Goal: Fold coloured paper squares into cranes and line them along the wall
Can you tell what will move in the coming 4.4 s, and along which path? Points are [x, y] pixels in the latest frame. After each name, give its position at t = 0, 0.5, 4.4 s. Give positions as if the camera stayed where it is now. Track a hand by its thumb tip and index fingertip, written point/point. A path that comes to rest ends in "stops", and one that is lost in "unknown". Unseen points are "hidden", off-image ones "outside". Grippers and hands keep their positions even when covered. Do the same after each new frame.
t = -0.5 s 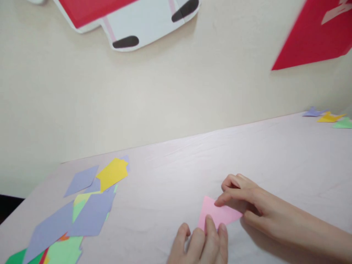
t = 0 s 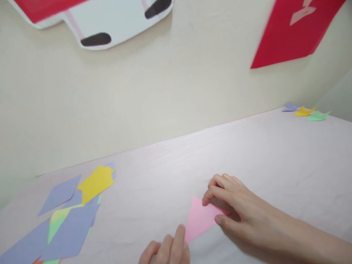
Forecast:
right hand: [225, 213]/[207, 209] [219, 219]/[200, 209] [216, 220]/[206, 218]

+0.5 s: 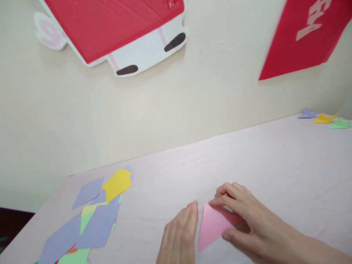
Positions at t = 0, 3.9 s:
left hand: [193, 233]/[192, 207] [213, 254]/[218, 240]
right hand: [232, 227]/[212, 215] [228, 227]/[218, 225]

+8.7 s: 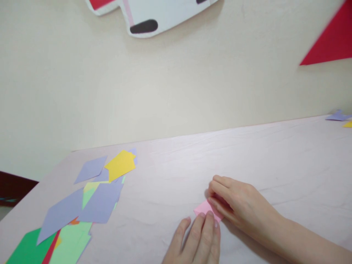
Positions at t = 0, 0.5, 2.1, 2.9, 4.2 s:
pink paper square: [208, 210] [208, 210] [213, 212] [225, 237] [214, 209]
left hand: [211, 243]/[214, 226] [211, 241]/[218, 225] [194, 237]/[200, 235] [220, 252]/[207, 203] unknown
right hand: [214, 195]/[213, 203] [214, 196]/[211, 202] [241, 213]/[210, 199] [221, 219]/[232, 238] [226, 200]/[218, 204]

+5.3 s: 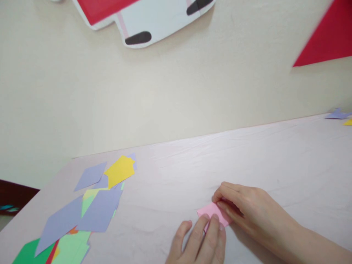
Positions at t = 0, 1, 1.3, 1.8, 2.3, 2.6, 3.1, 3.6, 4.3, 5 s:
pink paper square: [213, 215] [217, 211] [217, 211] [216, 214] [219, 217] [222, 220] [219, 203] [214, 204] [224, 194] [221, 207]
left hand: [213, 242]/[218, 230] [214, 246]/[222, 228] [213, 241]/[220, 227] [210, 233]/[208, 231] [209, 234]/[201, 205] [224, 232]/[213, 215] [210, 204]/[203, 207] [211, 199]/[197, 177] [220, 213]/[209, 192] [219, 203]/[221, 208]
right hand: [226, 202]/[218, 209] [227, 211]/[216, 207] [230, 216]/[218, 211] [241, 218]/[218, 209] [242, 223]/[219, 199] [243, 226]/[225, 216] [237, 200]/[241, 213] [228, 208]/[220, 207] [234, 193]/[231, 201] [225, 202]/[222, 208]

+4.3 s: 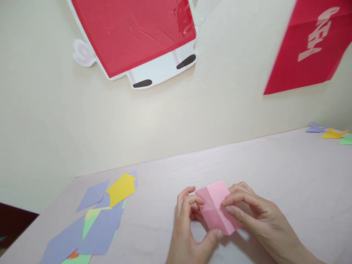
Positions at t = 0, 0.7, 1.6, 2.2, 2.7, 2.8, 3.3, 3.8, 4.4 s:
pink paper square: [218, 208] [215, 220] [217, 234] [208, 204] [211, 209] [211, 209] [206, 221] [218, 228] [209, 222]
left hand: [216, 228]/[205, 207] [212, 217]/[215, 221] [202, 213]/[197, 206] [205, 209]/[193, 190] [212, 218]/[212, 221] [212, 219]/[213, 223] [201, 206]/[195, 197] [214, 221]/[213, 215] [206, 213]/[206, 219]
right hand: [225, 207]/[224, 214] [218, 216]/[216, 222] [223, 228]/[210, 210] [221, 207]/[219, 213] [221, 213]/[218, 218] [222, 212]/[219, 221] [218, 217]/[218, 226] [219, 214]/[219, 222] [217, 214]/[218, 221]

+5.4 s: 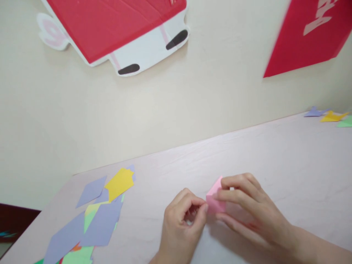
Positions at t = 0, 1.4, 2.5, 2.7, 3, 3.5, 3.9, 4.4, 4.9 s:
pink paper square: [216, 198] [209, 207] [221, 211] [222, 212] [221, 213] [221, 220] stops
left hand: [205, 204]/[208, 216] [213, 207]/[211, 220] [211, 233]/[224, 218] [216, 243]/[220, 219] [219, 250]/[220, 227] [219, 247]/[222, 234] [214, 245]/[223, 237] [216, 245]/[224, 237] [219, 254]/[227, 235]
right hand: [220, 207]/[214, 201] [213, 203]/[215, 207] [234, 199]/[227, 207] [236, 208]/[230, 214] [229, 211]/[229, 219] [226, 212]/[228, 219] [224, 211]/[224, 217] stops

